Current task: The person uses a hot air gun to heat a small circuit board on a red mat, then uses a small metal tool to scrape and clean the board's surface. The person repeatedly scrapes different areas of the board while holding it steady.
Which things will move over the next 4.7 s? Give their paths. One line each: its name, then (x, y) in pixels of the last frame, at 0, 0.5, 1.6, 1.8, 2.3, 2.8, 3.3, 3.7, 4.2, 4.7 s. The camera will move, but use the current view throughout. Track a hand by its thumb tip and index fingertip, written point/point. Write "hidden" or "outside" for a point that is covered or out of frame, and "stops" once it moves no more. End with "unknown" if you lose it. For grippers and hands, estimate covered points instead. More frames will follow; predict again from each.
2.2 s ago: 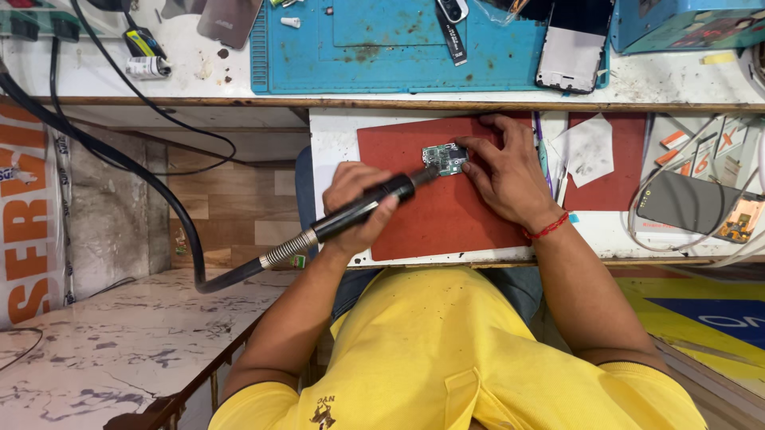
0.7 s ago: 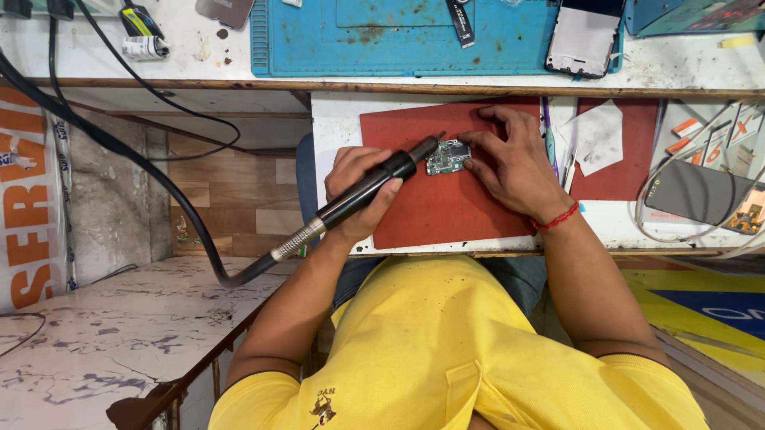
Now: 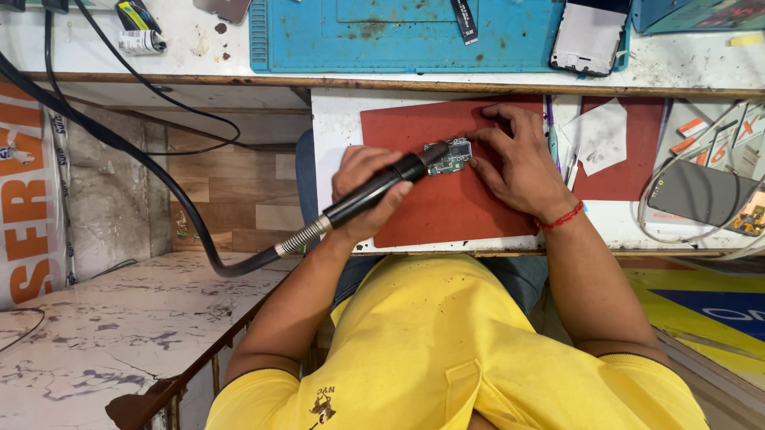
left hand: (410, 191)/(401, 166) (407, 181)/(396, 157) (399, 179)/(388, 157) (406, 188)/(398, 167) (407, 181)/(396, 157) (401, 177)/(392, 156) (406, 184)/(398, 161) (404, 178)/(394, 155) (400, 172)/(387, 148) (404, 185)/(395, 165)

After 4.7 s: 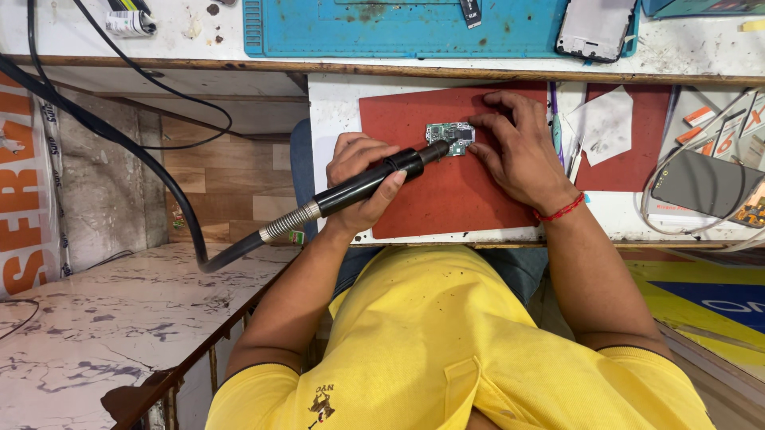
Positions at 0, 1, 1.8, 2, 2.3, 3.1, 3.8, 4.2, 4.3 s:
black hot air gun: (368, 183) (375, 186) (370, 189) (371, 194) (375, 190) (360, 185) (379, 197) (372, 191) (368, 188)
left hand: (405, 175)/(396, 154) (412, 182)/(401, 154) (409, 183)/(398, 153) (409, 187)/(398, 160) (413, 184)/(403, 157) (402, 176)/(391, 152) (418, 196)/(407, 165) (410, 189)/(402, 163) (403, 179)/(395, 155)

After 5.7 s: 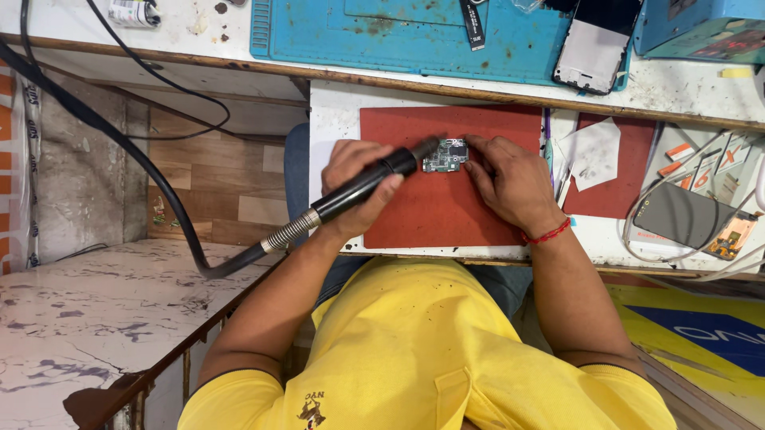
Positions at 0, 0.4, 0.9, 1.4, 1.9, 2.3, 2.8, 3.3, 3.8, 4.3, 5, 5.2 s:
black hot air gun: (362, 188) (367, 186) (387, 212) (397, 214) outside outside outside outside stops
purple and teal toothbrush: (547, 143) (547, 143) (547, 143) (547, 143) (547, 143) (547, 143) (547, 143) (547, 143) (552, 163) (520, 179) (507, 156) (514, 155)
left hand: (400, 179)/(392, 157) (402, 180)/(394, 156) (425, 212)/(415, 177) (355, 200)/(367, 188) (96, 63)/(133, 40) outside outside (129, 5)/outside (437, 187)/(426, 139) (433, 185)/(425, 145) stops
right hand: (467, 164)/(467, 139) (467, 161)/(465, 136) (444, 209)/(451, 156) (440, 204)/(444, 156) (448, 175)/(455, 130) (443, 180)/(450, 140) (442, 183)/(450, 144) (456, 182)/(465, 144) (535, 168)/(552, 152) (530, 199)/(526, 178) (527, 200)/(510, 151) (535, 199)/(516, 151)

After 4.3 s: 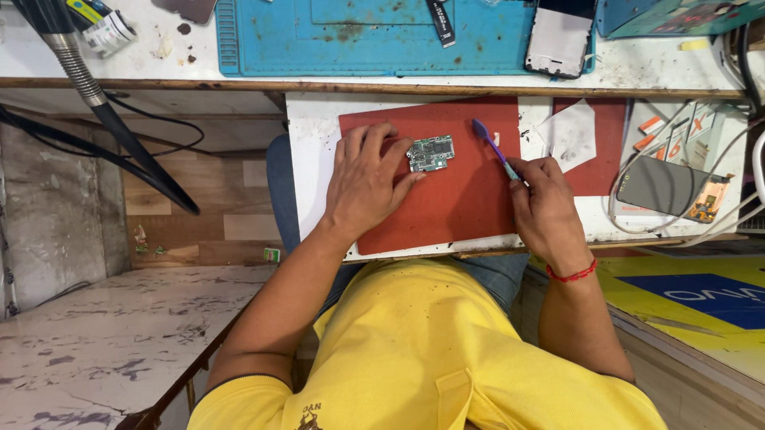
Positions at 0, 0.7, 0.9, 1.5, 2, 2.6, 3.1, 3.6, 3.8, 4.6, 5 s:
purple and teal toothbrush: (504, 164) (490, 143) (495, 141) (505, 140) (489, 154) (440, 152) (422, 168) (426, 167) (425, 168) (439, 143) (440, 139)
small white scrap: (497, 139) (497, 139) (497, 139) (507, 147) (339, 106) hidden hidden hidden hidden hidden hidden
left hand: (420, 179)/(408, 141) (421, 179)/(411, 142) (420, 180)/(410, 143) (489, 154)/(485, 143) (338, 106)/(329, 104) (405, 189)/(394, 143) (413, 178)/(400, 145) (413, 178)/(401, 143) (413, 177)/(399, 144) (416, 177)/(401, 139) (416, 177)/(409, 136)
right hand: (516, 182)/(510, 162) (513, 183)/(491, 137) (521, 182)/(497, 137) (518, 182)/(509, 141) (497, 194)/(492, 154) (466, 200)/(440, 161) (456, 194)/(433, 162) (471, 200)/(442, 163) (471, 200)/(444, 164) (465, 195)/(438, 160) (464, 188)/(439, 152)

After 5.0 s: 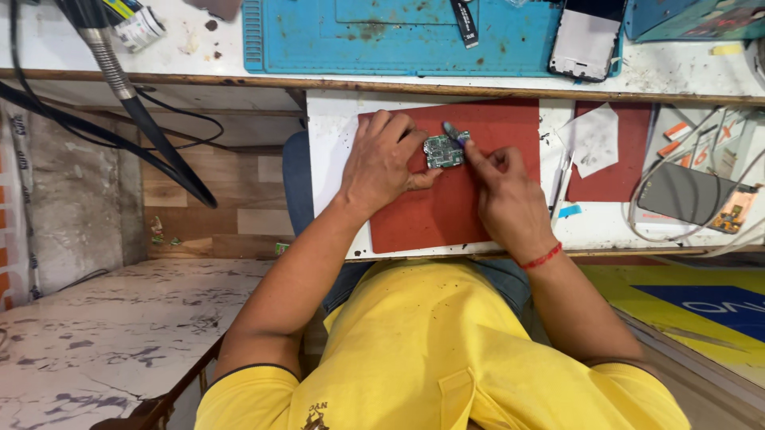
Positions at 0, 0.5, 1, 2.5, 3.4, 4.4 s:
purple and teal toothbrush: (461, 139) (450, 155) (451, 162) (463, 139) (453, 163) (463, 147)
left hand: (435, 176)/(429, 135) (436, 174)/(426, 139) (436, 170)/(424, 139) (442, 179)/(433, 146) (441, 179)/(433, 141) (435, 172)/(423, 150)
right hand: (483, 188)/(459, 152) (482, 193)/(456, 157) (491, 202)/(465, 162) (495, 204)/(473, 162) (497, 194)/(471, 158) (496, 199)/(466, 160)

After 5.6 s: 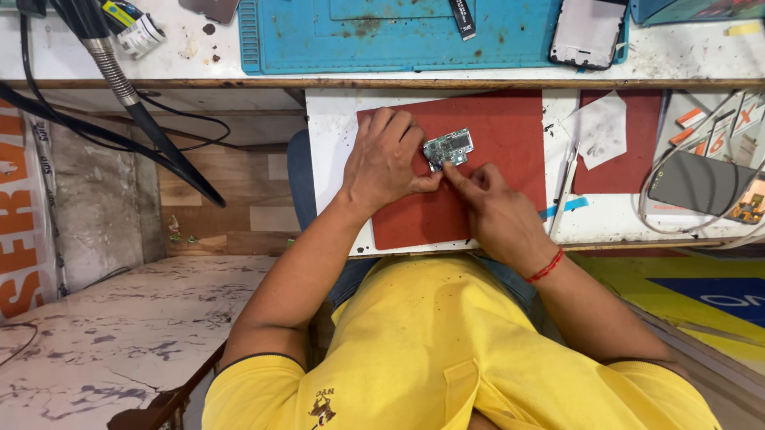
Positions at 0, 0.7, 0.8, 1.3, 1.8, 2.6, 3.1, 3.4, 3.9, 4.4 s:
small green circuit board: (448, 149) (450, 151) (448, 149) (448, 148) (446, 146) (447, 151) (447, 155) (445, 155) (439, 163) (438, 162)
purple and teal toothbrush: (441, 159) (444, 152) (440, 147) (436, 143) (461, 136) (443, 161) (441, 166) (466, 140) (461, 145) (456, 146)
right hand: (481, 196)/(452, 159) (477, 198)/(451, 160) (479, 202)/(451, 161) (474, 205)/(451, 166) (490, 190)/(463, 157) (485, 196)/(456, 162) (483, 198)/(453, 163) (492, 190)/(468, 154) (483, 183)/(461, 151) (483, 188)/(460, 154)

